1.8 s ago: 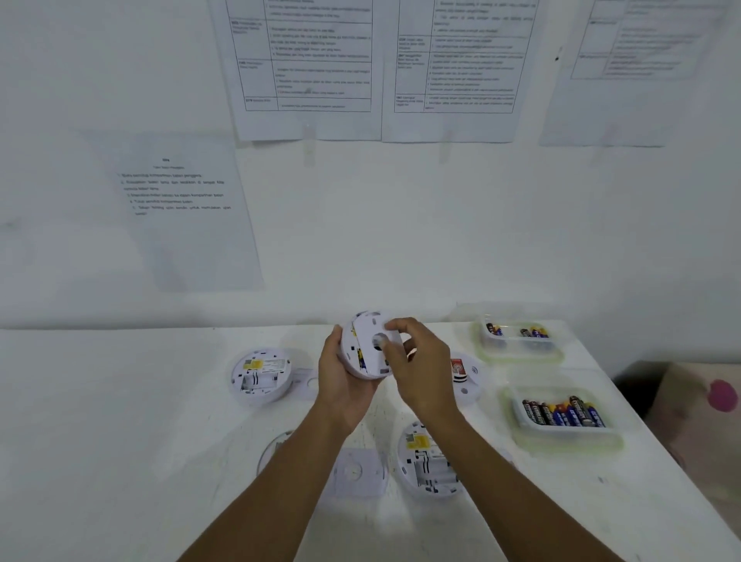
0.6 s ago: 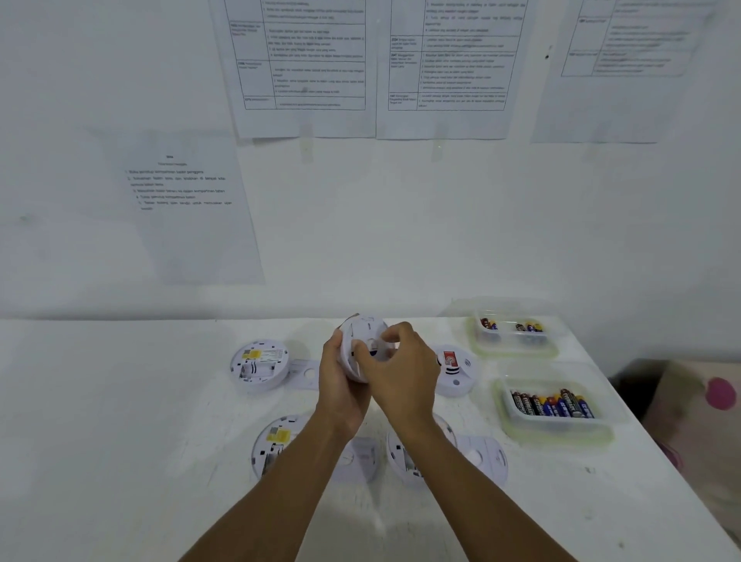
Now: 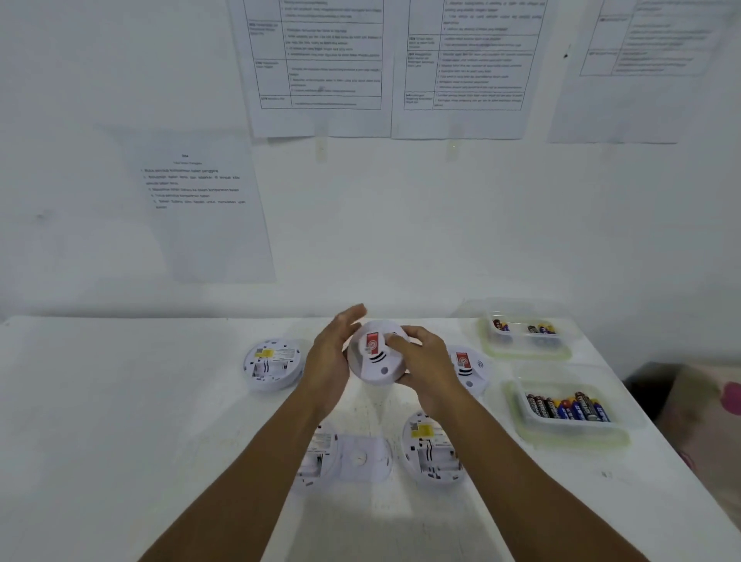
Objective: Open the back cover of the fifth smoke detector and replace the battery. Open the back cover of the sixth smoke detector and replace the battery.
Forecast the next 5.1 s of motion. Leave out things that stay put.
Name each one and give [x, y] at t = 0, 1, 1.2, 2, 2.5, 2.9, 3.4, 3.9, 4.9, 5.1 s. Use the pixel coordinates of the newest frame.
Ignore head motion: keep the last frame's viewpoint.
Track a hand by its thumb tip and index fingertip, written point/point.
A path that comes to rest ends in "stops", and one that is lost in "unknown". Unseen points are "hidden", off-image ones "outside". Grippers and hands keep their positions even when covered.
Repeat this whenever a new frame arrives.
white round smoke detector: [377, 351] [384, 365] stops
white round smoke detector: [273, 363] [273, 363] [273, 363] [281, 350] [326, 336] [410, 327] [452, 324] [450, 326] [453, 321] [443, 318]
black AA battery: hidden hidden hidden hidden hidden hidden hidden [526, 329] [456, 336] [450, 334]
left hand: [345, 316]/[367, 313] [365, 365]/[364, 361] [364, 355]/[358, 345] [299, 381]/[274, 322] [292, 316]/[324, 321] [378, 305]/[413, 309] [425, 307]/[452, 310] [423, 310]/[450, 313] [421, 303]/[452, 304] [412, 302]/[442, 303]
right hand: [386, 335]/[390, 331] [400, 373]/[395, 355] [399, 366]/[396, 349] [309, 355]/[314, 349] [358, 343]/[357, 332] [436, 333]/[436, 317] [539, 316]/[525, 310] [527, 334]/[525, 325] [471, 332]/[477, 338] [468, 338]/[464, 332]

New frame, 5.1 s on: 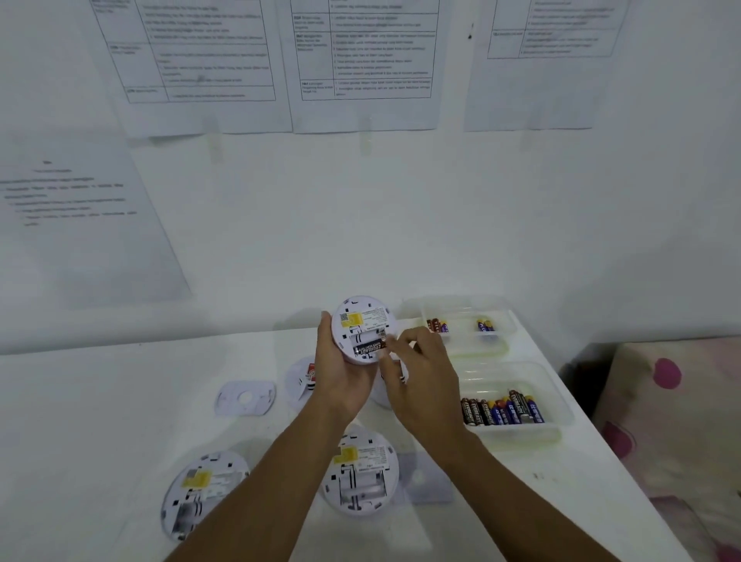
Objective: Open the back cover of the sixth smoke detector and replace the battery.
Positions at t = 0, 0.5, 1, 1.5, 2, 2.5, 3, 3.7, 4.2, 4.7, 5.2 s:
white round smoke detector: [364, 329] [361, 335] [362, 333] [365, 332] [357, 343] [358, 364] [262, 362] [165, 375] [167, 368] [183, 369] [178, 371]
white detector back cover: [245, 397] [245, 397] [245, 397] [245, 397] [245, 397] [245, 397] [238, 399] [229, 401] [198, 355] [175, 368] [178, 371]
black AA battery: [369, 346] [367, 351] [368, 349] [371, 348] [356, 363] [316, 372] [270, 383] [173, 394] [178, 386] hidden hidden
blue and yellow AA battery: [443, 326] [443, 325] [443, 324] [429, 295] [359, 350] [365, 370] [268, 372] [173, 383] [176, 376] hidden hidden
left hand: [331, 313]/[367, 310] [329, 320]/[361, 315] [335, 316]/[366, 313] [336, 316]/[366, 311] [326, 325]/[366, 323] [324, 344]/[358, 337] [220, 347]/[266, 337] [131, 358]/[174, 346] [134, 353]/[176, 340] [152, 353]/[200, 344] [150, 357]/[205, 348]
right hand: [386, 351]/[387, 341] [424, 319]/[416, 319] [445, 329]/[440, 322] [430, 298]/[429, 289] [368, 349]/[359, 342] [341, 377]/[394, 315] [289, 369]/[300, 351] [231, 414]/[238, 394] [210, 348]/[205, 348] [175, 366]/[181, 351] [153, 388]/[175, 356]

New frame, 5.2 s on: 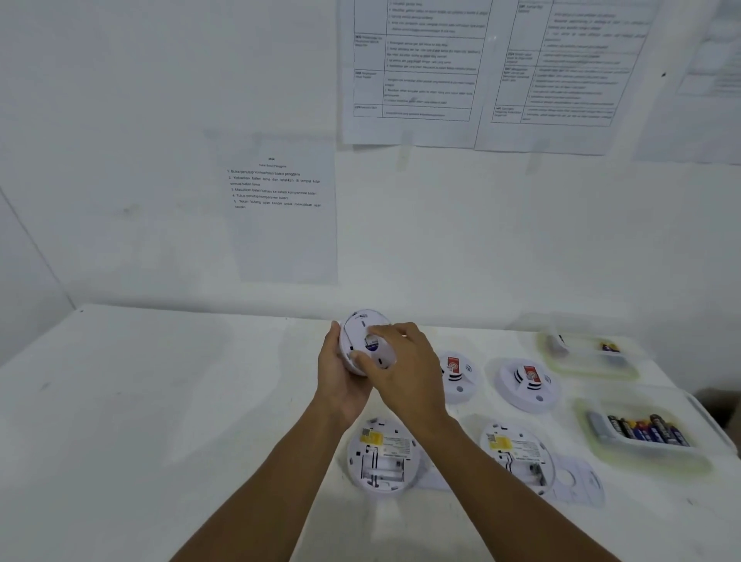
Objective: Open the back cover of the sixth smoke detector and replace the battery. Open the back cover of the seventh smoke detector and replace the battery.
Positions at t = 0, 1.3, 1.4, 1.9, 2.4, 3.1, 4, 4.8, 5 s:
white round smoke detector: [366, 342] [364, 346] [363, 346] [362, 360] stops
white round smoke detector: [383, 455] [383, 455] [383, 455] [383, 455] [383, 455] [383, 455] [417, 441] [514, 350] [519, 344]
left hand: [337, 326]/[373, 327] [339, 328]/[370, 324] [334, 323]/[369, 320] [340, 361]/[340, 351] [348, 372]/[351, 363] [345, 404]/[342, 394] [395, 412]/[409, 403] [487, 323]/[519, 331] [492, 319]/[524, 329]
right hand: [355, 351]/[367, 328] [363, 344]/[370, 331] [373, 333]/[371, 341] [383, 356]/[383, 350] [384, 374]/[383, 366] [402, 409]/[396, 396] [443, 433]/[440, 410] [585, 333]/[578, 328] [581, 337]/[574, 329]

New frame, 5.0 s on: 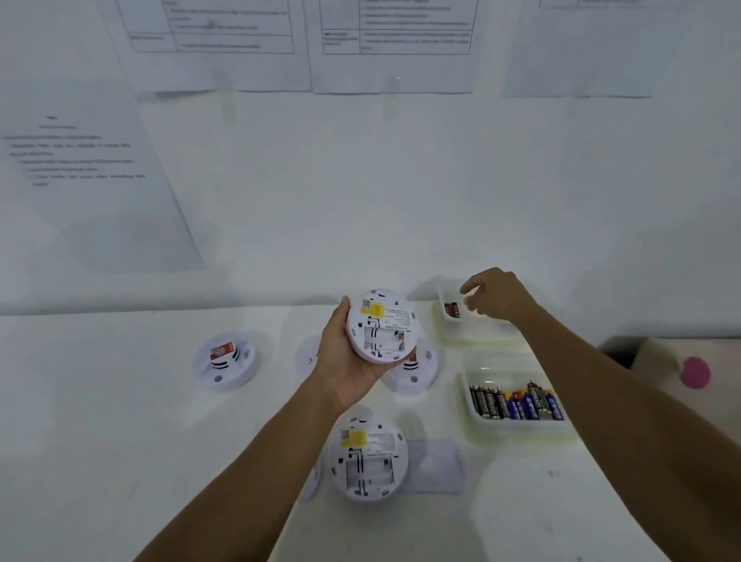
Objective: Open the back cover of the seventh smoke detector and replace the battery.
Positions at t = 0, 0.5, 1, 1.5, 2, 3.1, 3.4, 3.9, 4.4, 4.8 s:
white round smoke detector: [382, 326] [389, 321] [382, 315] [372, 316] [371, 316] [376, 317] [372, 325] [368, 354] [262, 405] [189, 434]
white detector back cover: [313, 479] [313, 479] [313, 479] [313, 479] [313, 479] [313, 479] [313, 479] [313, 479] [313, 479] [289, 457]
red AA battery: [455, 309] [455, 308] [402, 322] [376, 336] [376, 333] [383, 335] [370, 348] [363, 381] [264, 436] [186, 461]
red AA battery: [449, 309] [449, 309] [449, 309] [449, 309] [449, 309] [413, 301] [373, 337] [376, 369] [265, 421] [188, 445]
left hand: [351, 300]/[393, 306] [360, 296]/[398, 299] [355, 298]/[392, 292] [339, 300]/[378, 294] [344, 298]/[376, 289] [350, 298]/[384, 294] [344, 306]/[384, 305] [335, 329]/[380, 325] [226, 380]/[268, 371] [147, 408]/[204, 387]
right hand: [468, 305]/[463, 297] [451, 310]/[456, 303] [406, 320]/[412, 315] [393, 345]/[392, 328] [459, 293]/[451, 288] [414, 309]/[416, 300] [382, 343]/[377, 336] [344, 380]/[388, 312] [308, 425]/[312, 400] [259, 499]/[268, 444]

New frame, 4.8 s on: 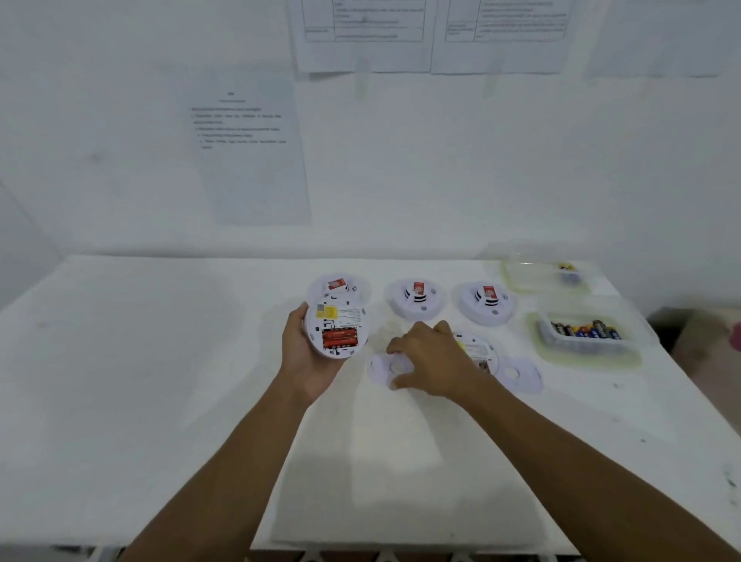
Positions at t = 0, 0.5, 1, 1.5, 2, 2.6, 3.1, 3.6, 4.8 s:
white round smoke detector: [337, 328] [325, 324] [335, 322] [356, 316] [355, 320] [348, 336] [346, 360] stops
white detector back cover: [391, 369] [387, 342] [382, 313] [360, 312] [359, 316] hidden hidden hidden hidden
white round smoke detector: [472, 357] [472, 357] [472, 357] [472, 357] [472, 357] [472, 357] [472, 357] [472, 357] [476, 324]
left hand: [312, 304]/[343, 297] [300, 306]/[331, 300] [312, 300]/[339, 294] [334, 299]/[369, 297] [333, 302]/[364, 298] [332, 322]/[343, 304] [344, 392]/[331, 331] [343, 381]/[329, 332] [446, 303]/[459, 302]
right hand: [386, 381]/[386, 347] [382, 334]/[386, 333] [388, 306]/[388, 293] [351, 315]/[362, 299] [344, 317]/[358, 304] [361, 330]/[366, 314] [362, 388]/[368, 350] [351, 383]/[366, 350] [496, 332]/[500, 311]

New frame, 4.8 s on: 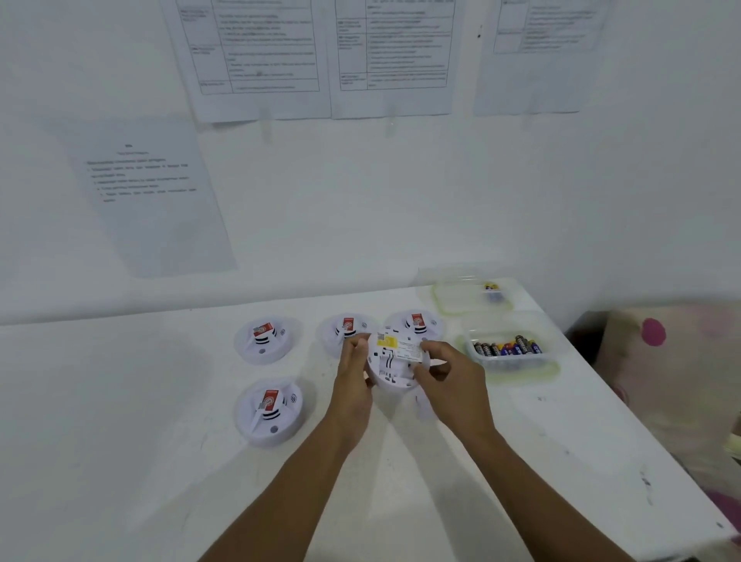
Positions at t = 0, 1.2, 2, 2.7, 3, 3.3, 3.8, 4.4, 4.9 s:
white round smoke detector: [396, 358] [425, 294] [415, 289] [397, 293] [401, 292] [400, 292] [398, 295] [398, 294] [400, 315]
blue and yellow AA battery: hidden [491, 288] [429, 295] [404, 304] [405, 308] [404, 307] [403, 309] [402, 309] [398, 334]
blue and yellow AA battery: hidden hidden [499, 274] [499, 274] [488, 278] [478, 282] [466, 287] [427, 274] [409, 315]
left hand: [365, 340]/[380, 337] [402, 281]/[425, 279] [394, 280]/[419, 272] [368, 282]/[397, 278] [375, 280]/[400, 277] [375, 279]/[400, 276] [373, 281]/[397, 278] [370, 283]/[398, 276] [373, 300]/[406, 296]
right hand: [416, 364]/[420, 342] [487, 290]/[488, 282] [434, 291]/[440, 288] [421, 313]/[414, 300] [468, 266]/[467, 267] [490, 282]/[487, 277] [461, 296]/[466, 285] [426, 273]/[427, 269] [404, 323]/[407, 311]

